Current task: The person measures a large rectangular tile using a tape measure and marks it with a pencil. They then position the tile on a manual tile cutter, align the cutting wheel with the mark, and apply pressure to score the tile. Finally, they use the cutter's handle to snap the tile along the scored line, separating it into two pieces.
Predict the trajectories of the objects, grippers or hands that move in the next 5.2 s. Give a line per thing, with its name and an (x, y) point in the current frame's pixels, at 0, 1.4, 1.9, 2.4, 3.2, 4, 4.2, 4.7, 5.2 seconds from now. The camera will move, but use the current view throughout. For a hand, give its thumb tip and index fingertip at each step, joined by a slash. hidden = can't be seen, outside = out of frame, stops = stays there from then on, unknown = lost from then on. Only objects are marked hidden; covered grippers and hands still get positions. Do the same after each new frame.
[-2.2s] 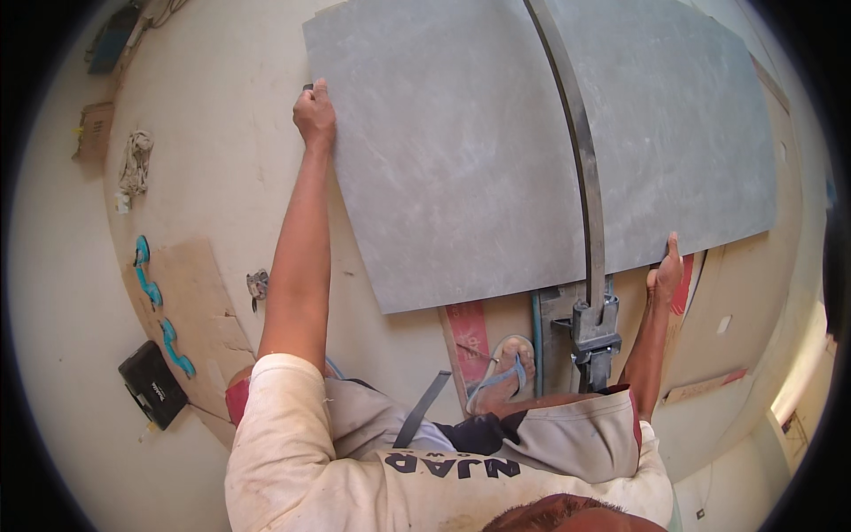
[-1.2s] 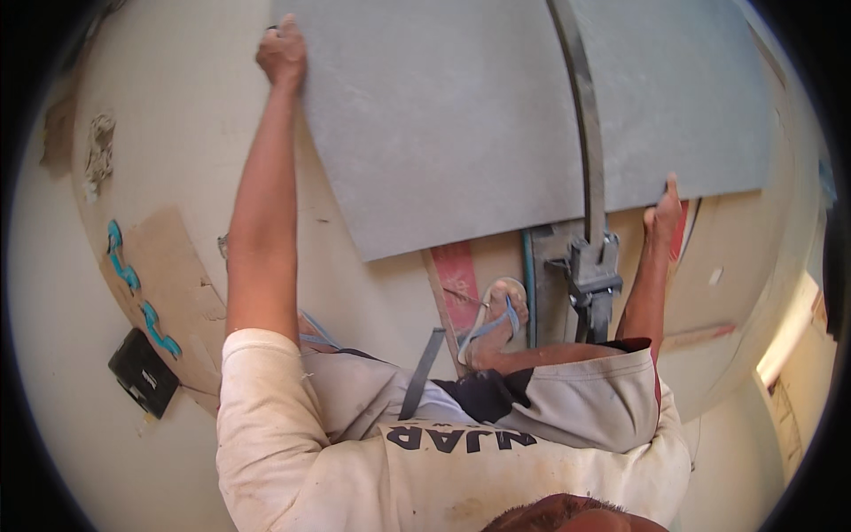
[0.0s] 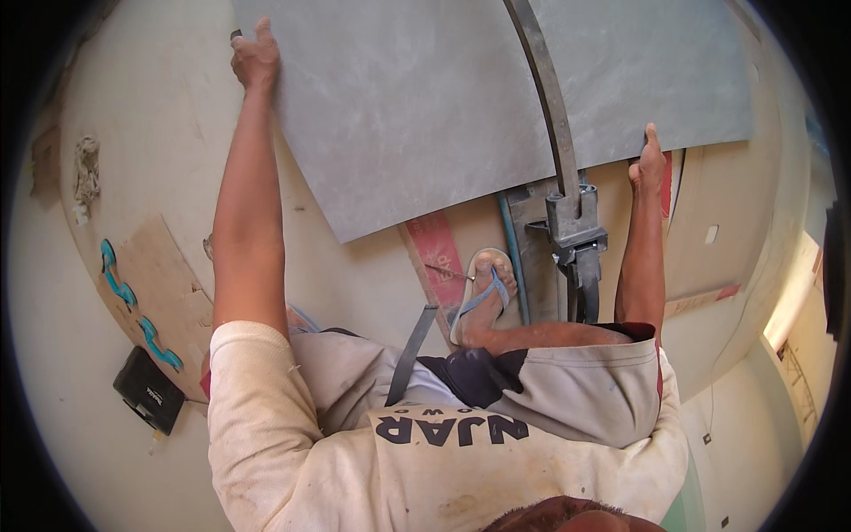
tile cutter handle with sliding carriage: (585, 270) (584, 258) (600, 269) (595, 261) (585, 253) (582, 256) (583, 248) (580, 190) outside
left hand: (267, 18)/(240, 40) (539, 243)/(539, 220) (540, 228)/(540, 214) (538, 215)/(536, 203) (534, 210)/(532, 199) (536, 229)/(534, 220) (534, 225)/(532, 217) (522, 162)/(514, 158) outside
right hand: (653, 124)/(642, 130) (569, 373)/(578, 363) (585, 386)/(591, 381) (580, 389)/(593, 366) (574, 376)/(585, 346) (580, 383)/(583, 364) (579, 379)/(583, 358) (582, 338)/(588, 321) (547, 6)/(562, 34)

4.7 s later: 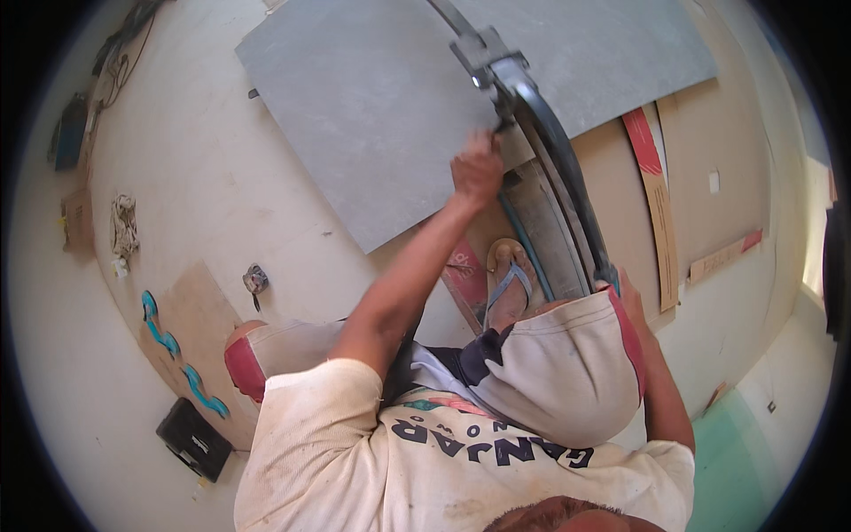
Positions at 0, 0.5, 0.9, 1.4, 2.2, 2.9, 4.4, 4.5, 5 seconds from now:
tile cutter handle with sliding carriage: (558, 153) outside outside outside outside outside (395, 306) stops
left hand: (494, 139)/(487, 139) outside outside outside outside (356, 5)/outside (302, 122)/(311, 137) (305, 121)/(313, 135) (311, 109)/(321, 114)
right hand: (602, 280)/(606, 267) (443, 1)/(469, 19) outside outside outside outside (625, 369)/(625, 363) (616, 374)/(618, 369) (625, 349)/(634, 344)

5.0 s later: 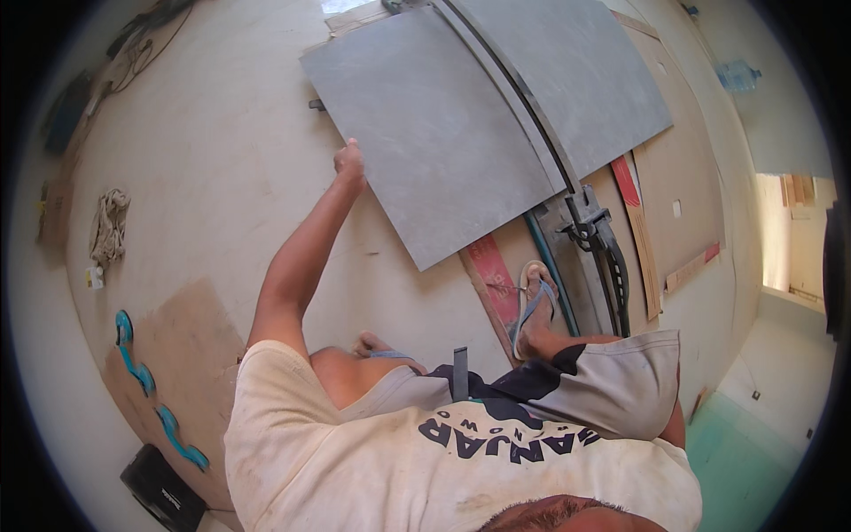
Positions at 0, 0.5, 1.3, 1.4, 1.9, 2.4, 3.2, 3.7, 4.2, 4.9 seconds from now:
smaller grey tile piece: (432, 130) (416, 138) (404, 149) (402, 150) (356, 171) (296, 191) (304, 188) (300, 189) (302, 189) (293, 205)
tape measure: (276, 305) (276, 305) (276, 305) (276, 305) (276, 305) (276, 305) (276, 305) (276, 305) (276, 305) (243, 327)
left hand: (353, 139)/(356, 147) (335, 152)/(343, 163) (309, 156)/(318, 170) (305, 156)/(319, 170) (257, 201)/(277, 213) (219, 246)/(234, 250) (244, 232)/(254, 243) (251, 236)/(256, 257) (270, 253)/(262, 271) (259, 323)/(241, 324)
right hand: (633, 356)/(638, 352) (593, 238)/(596, 232) (506, 170)/(511, 176) (506, 170)/(509, 177) (463, 167)/(464, 173) (383, 151)/(388, 157) (388, 145)/(391, 143) (390, 151)/(394, 149) (389, 159)/(393, 155) (382, 188)/(381, 171)

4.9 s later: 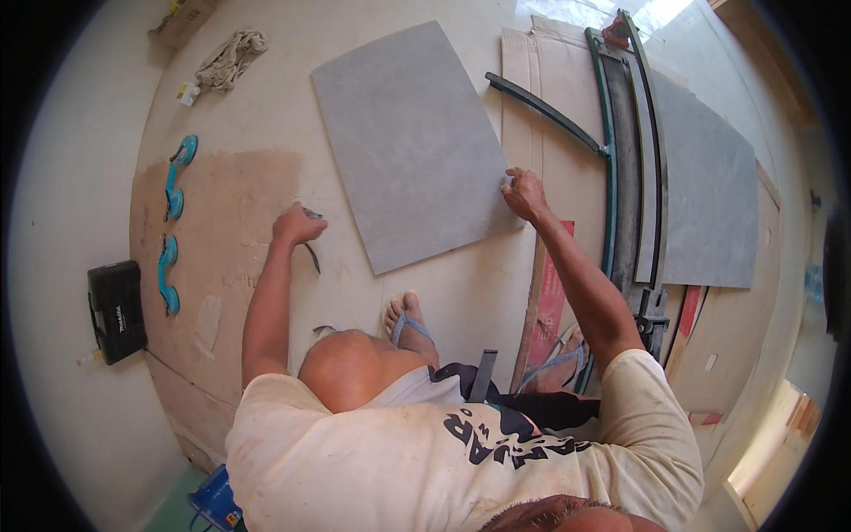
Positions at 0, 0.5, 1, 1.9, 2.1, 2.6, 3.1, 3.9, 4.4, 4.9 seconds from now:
tape measure: (310, 217) (421, 217) (542, 222) (569, 209) (568, 209) (568, 208) (565, 171) (548, 43) (507, 18) (490, 17)
left hand: (324, 223)/(305, 215) (427, 235)/(423, 208) (398, 251)/(397, 259) (374, 265)/(371, 273) (374, 265)/(369, 273) (376, 266)/(371, 263) (342, 199)/(341, 200) (316, 80)/(314, 80) stops
right hand: (504, 185)/(511, 171) (417, 224)/(418, 213) (539, 242)/(539, 217) (570, 226)/(566, 200) (569, 227)/(566, 199) (568, 224)/(565, 198) (566, 187)/(569, 159) (543, 57)/(562, 42) (500, 32)/(521, 21) (485, 32)/(504, 22)

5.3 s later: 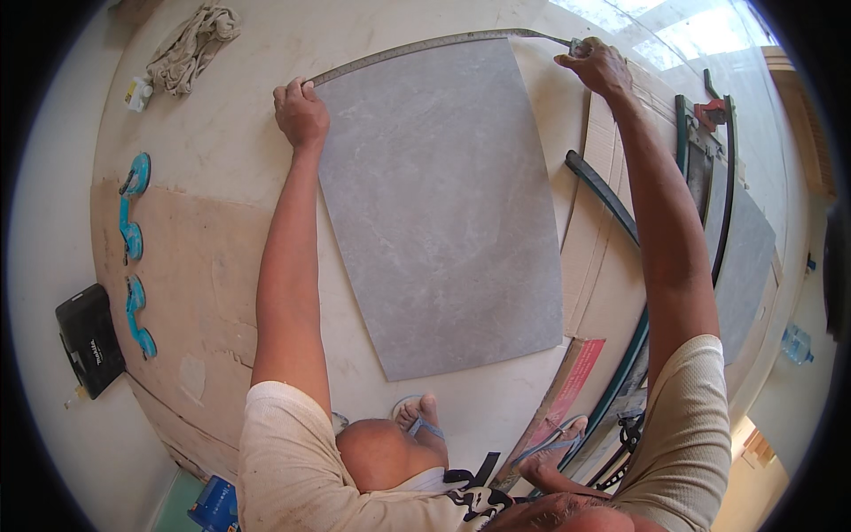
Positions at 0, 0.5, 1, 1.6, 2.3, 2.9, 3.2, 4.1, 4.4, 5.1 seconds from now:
large grey tile: (745, 266) (745, 266) (745, 266) (745, 266) (745, 266) (745, 266) (745, 266) (716, 290) (717, 294) (703, 297)
smaller grey tile piece: (441, 206) (441, 206) (441, 206) (444, 207) (418, 221) (449, 265) stops
tape measure: (580, 48) (561, 51) (527, 159) (603, 394) (568, 399) (575, 415) stops
right hand: (559, 60)/(581, 50) (539, 64)/(562, 53) (504, 177)/(534, 157) (589, 400)/(608, 383) (553, 406)/(574, 390) (583, 398)/(596, 382) (701, 361)/(697, 353) (676, 355)/(675, 349) (676, 357)/(675, 352) (664, 365)/(662, 360)

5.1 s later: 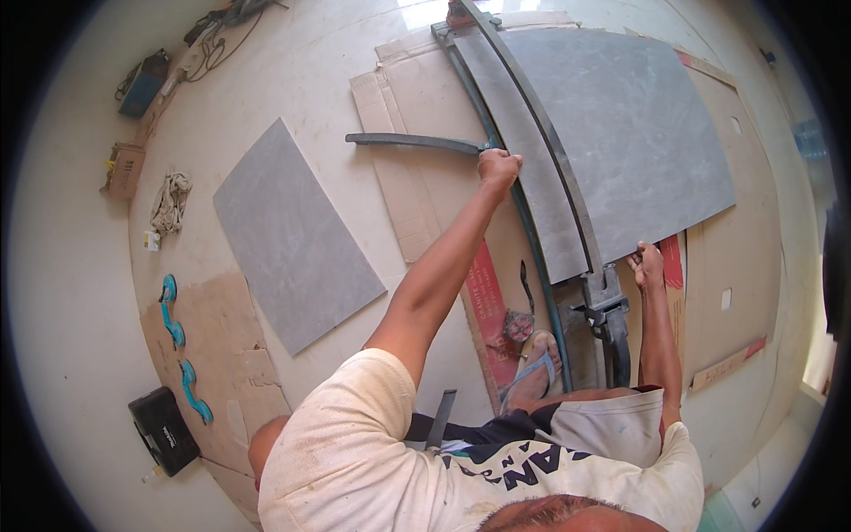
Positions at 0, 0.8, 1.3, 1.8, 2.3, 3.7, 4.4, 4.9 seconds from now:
large grey tile: (605, 144) (579, 161) (563, 176) (539, 184) (531, 192) (511, 189) stops
tape measure: (519, 326) (519, 326) (519, 326) (519, 326) (519, 326) (511, 323) (505, 312) (378, 265)
left hand: (520, 160)/(514, 166) (486, 178)/(481, 182) (454, 192)/(449, 193) (438, 198)/(434, 200) (416, 204)/(412, 206) (508, 323)/(509, 311) (509, 287)/(511, 287) (397, 241)/(398, 242)
right hand: (641, 242)/(637, 239) (635, 253)/(628, 254) (631, 259)/(622, 263) (647, 256)/(645, 262) (647, 249)/(640, 258) (516, 336)/(518, 313) (512, 332)/(516, 302) (516, 341)/(514, 334)

